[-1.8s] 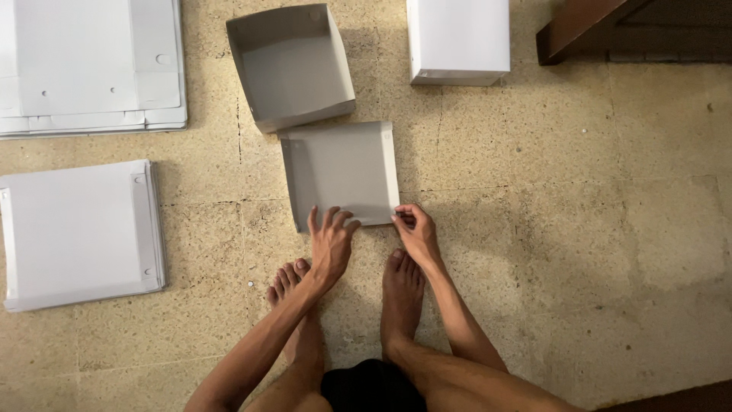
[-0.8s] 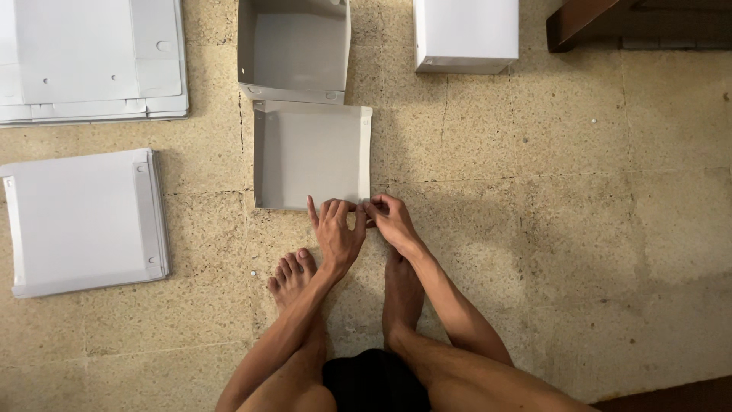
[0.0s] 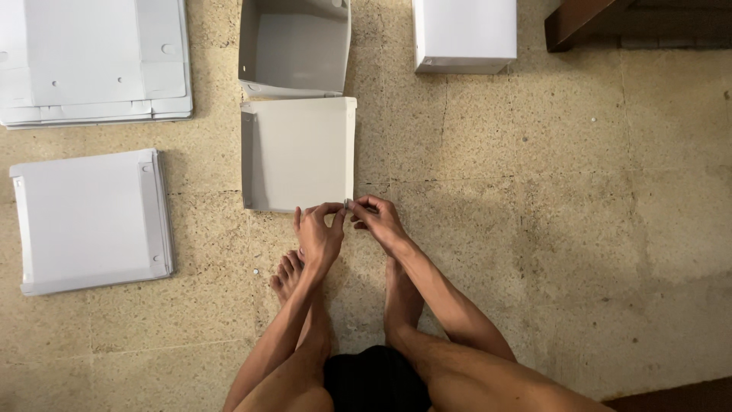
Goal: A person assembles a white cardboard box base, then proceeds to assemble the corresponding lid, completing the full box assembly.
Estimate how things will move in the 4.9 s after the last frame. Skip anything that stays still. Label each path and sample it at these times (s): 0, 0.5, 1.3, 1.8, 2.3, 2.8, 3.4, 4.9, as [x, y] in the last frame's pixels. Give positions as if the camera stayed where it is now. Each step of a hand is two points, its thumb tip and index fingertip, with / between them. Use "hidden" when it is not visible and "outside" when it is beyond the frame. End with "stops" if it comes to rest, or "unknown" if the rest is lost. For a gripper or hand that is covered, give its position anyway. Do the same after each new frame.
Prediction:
shallow cardboard box lid, white with gray interior: [299, 154] [292, 153] [299, 157] [294, 159] [292, 158] [299, 159] [311, 162] [310, 164]
left hand: [345, 210]/[344, 208] [344, 212]/[343, 208] [344, 212]/[345, 209] [340, 213]/[343, 208] [343, 220]/[339, 208] [342, 217]/[336, 222] [346, 227]/[340, 230] [345, 224]/[340, 230]
right hand: [347, 205]/[349, 208] [346, 206]/[345, 206] [347, 202]/[346, 205] [348, 211]/[341, 206] [349, 223]/[338, 210] [367, 212]/[355, 205] [371, 212]/[365, 204] [371, 212]/[365, 205]

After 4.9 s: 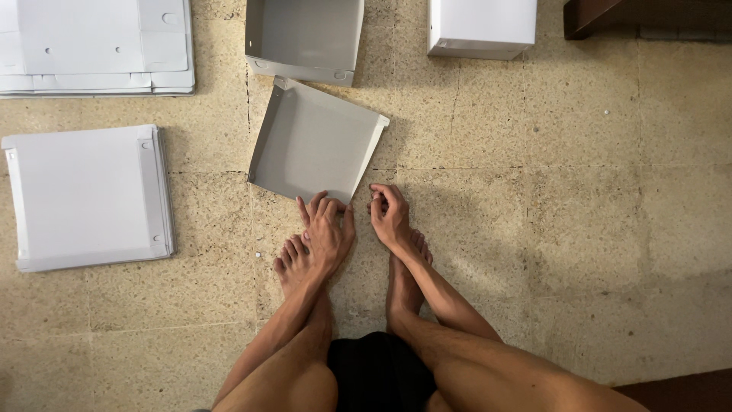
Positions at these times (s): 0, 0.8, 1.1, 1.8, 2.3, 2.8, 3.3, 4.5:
shallow cardboard box lid, white with gray interior: [317, 143] [335, 170] [330, 174] [328, 174] [329, 175] [326, 176] stops
left hand: [351, 207]/[346, 213] [376, 155]/[377, 146] [388, 133]/[396, 128] [378, 122]/[383, 128] [385, 139]/[383, 134] [379, 140]/[376, 133] [374, 135]/[374, 131] [380, 141]/[382, 137]
right hand: [378, 196]/[372, 188] [387, 147]/[392, 151] [394, 145]/[391, 145] [391, 145]/[387, 149] [387, 140]/[385, 143] [387, 139]/[384, 137] [381, 131]/[377, 130] [381, 134]/[378, 134]

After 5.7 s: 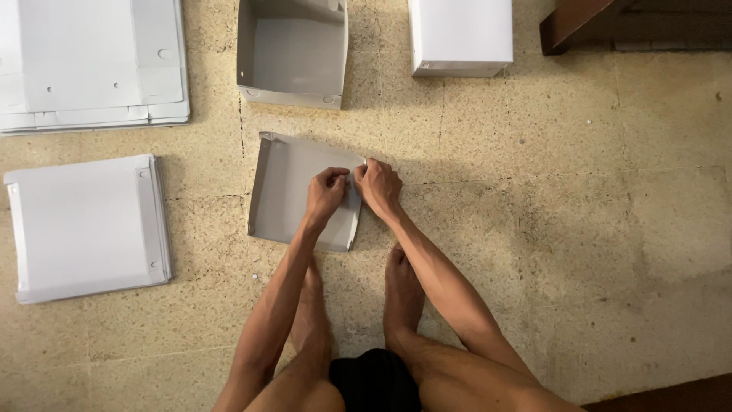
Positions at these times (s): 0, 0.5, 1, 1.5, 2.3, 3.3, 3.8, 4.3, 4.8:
shallow cardboard box lid, white with gray interior: [308, 192] [307, 195] [309, 192] [309, 193] [307, 193] [321, 179] [312, 181] stops
left hand: [342, 181]/[349, 173] [344, 182]/[351, 176] [361, 202]/[350, 193] [357, 212]/[348, 202] [359, 213]/[346, 205] [302, 242]/[305, 222] [344, 189]/[344, 173] [364, 155]/[365, 151] [367, 154]/[369, 154]
right hand: [362, 170]/[366, 180] [362, 171]/[366, 180] [364, 170]/[367, 182] [365, 171]/[366, 181] [362, 172]/[368, 182] [351, 231]/[358, 237] [373, 173]/[379, 176] [373, 159]/[373, 157] [369, 167]/[367, 162]

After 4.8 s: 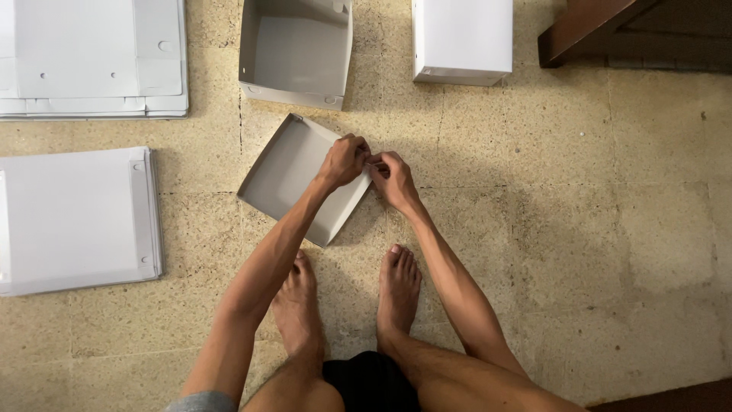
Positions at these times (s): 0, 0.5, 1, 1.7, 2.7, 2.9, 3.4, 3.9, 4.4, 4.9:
shallow cardboard box lid, white with gray interior: [307, 180] [319, 179] [324, 181] [323, 169] [323, 170] [322, 170] [319, 170] [311, 171] [302, 174] [301, 175]
left hand: [366, 153]/[368, 153] [380, 204]/[373, 176] [376, 213]/[369, 206] [365, 214]/[361, 215] [360, 213]/[361, 216] [362, 214]/[360, 213] [374, 208]/[362, 215] [361, 201]/[359, 210] [357, 208]/[357, 209] [355, 209]/[356, 209]
right hand: [369, 167]/[367, 161] [380, 184]/[377, 182] [379, 196]/[380, 197] [370, 215]/[370, 206] [370, 212]/[369, 213] [371, 214]/[368, 212] [380, 208]/[377, 198] [369, 205]/[368, 195] [361, 206]/[363, 196] [356, 205]/[360, 196]

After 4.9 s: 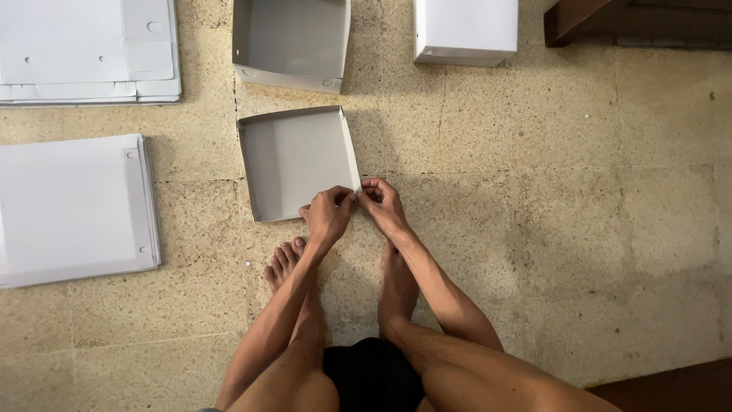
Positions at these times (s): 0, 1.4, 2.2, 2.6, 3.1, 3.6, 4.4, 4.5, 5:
shallow cardboard box lid, white with gray interior: [299, 162] [291, 160] [285, 163] [284, 165] [283, 165] [282, 167] [294, 171] stops
left hand: [354, 197]/[355, 197] [348, 196]/[350, 193] [344, 197]/[345, 194] [337, 193]/[340, 191] [334, 192]/[336, 190] [330, 189]/[332, 187] [260, 230]/[262, 237] [262, 229]/[264, 235] [268, 227]/[264, 235]
right hand: [356, 193]/[359, 183] [348, 190]/[351, 181] [350, 199]/[348, 190] [342, 199]/[345, 193] [348, 194]/[353, 204] [350, 193]/[351, 202] [349, 201]/[357, 207] [351, 203]/[358, 208] [353, 206]/[363, 214]

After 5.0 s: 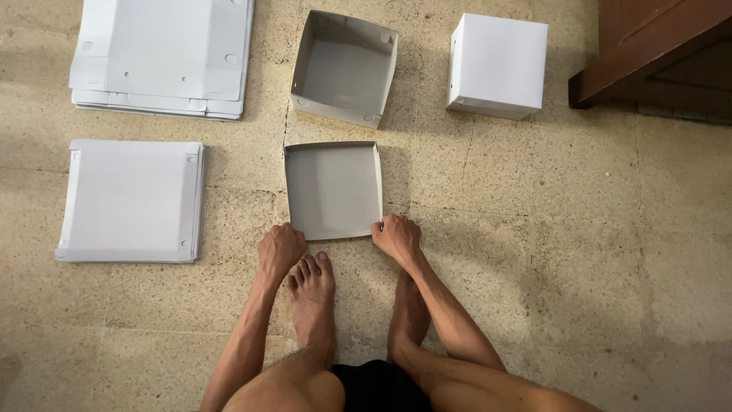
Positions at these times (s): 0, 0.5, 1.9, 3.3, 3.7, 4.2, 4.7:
shallow cardboard box lid, white with gray interior: [334, 190] [337, 193] [353, 198] [353, 203] [355, 203] [360, 201] [361, 196]
left hand: [298, 237]/[293, 245] [299, 238]/[298, 246] [306, 168]/[303, 173] [304, 165]/[317, 158] [306, 163]/[317, 160] [313, 158]/[323, 158] [319, 150]/[328, 152]
right hand: [379, 227]/[387, 236] [381, 230]/[389, 239] [387, 159]/[392, 170] [393, 156]/[385, 152] [394, 160]/[389, 155] [400, 160]/[396, 154] [402, 158]/[399, 151]

